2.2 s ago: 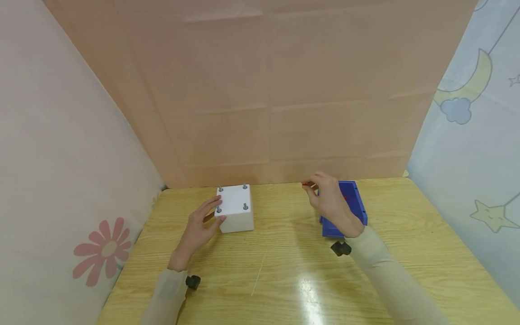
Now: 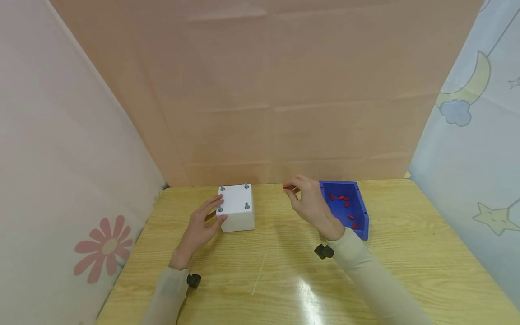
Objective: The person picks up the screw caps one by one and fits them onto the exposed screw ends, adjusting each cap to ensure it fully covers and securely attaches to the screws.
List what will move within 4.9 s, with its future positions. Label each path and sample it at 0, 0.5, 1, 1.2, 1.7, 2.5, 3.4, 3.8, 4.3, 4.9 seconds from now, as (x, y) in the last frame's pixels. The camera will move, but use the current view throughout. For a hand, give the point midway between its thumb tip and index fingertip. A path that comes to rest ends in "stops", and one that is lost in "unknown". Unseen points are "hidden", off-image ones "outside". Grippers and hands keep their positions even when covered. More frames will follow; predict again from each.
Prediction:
red screw cap: (286, 189) (281, 191) (277, 192) (276, 191) (274, 191) (269, 193) (264, 195) (262, 196) (261, 197) (258, 197)
right hand: (287, 191) (283, 193) (280, 194) (279, 194) (276, 194) (272, 195) (266, 196) (264, 197) (262, 197) (259, 198)

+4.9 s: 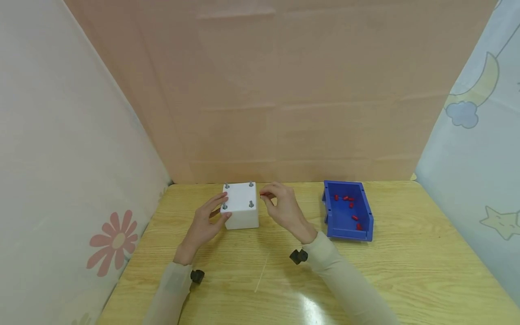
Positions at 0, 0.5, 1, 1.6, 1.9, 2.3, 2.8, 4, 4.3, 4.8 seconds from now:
red screw cap: (262, 196) (261, 196) (259, 197) (257, 199) (256, 198) (254, 198) stops
right hand: (264, 197) (263, 197) (260, 198) (258, 200) (258, 200) (257, 200) stops

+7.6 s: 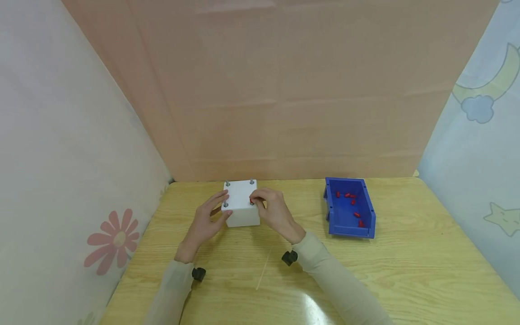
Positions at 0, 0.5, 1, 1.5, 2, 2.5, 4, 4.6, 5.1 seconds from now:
right hand: (254, 201) (254, 202) (253, 203) (258, 204) (265, 204) (275, 199) (305, 183) (311, 181) (316, 180)

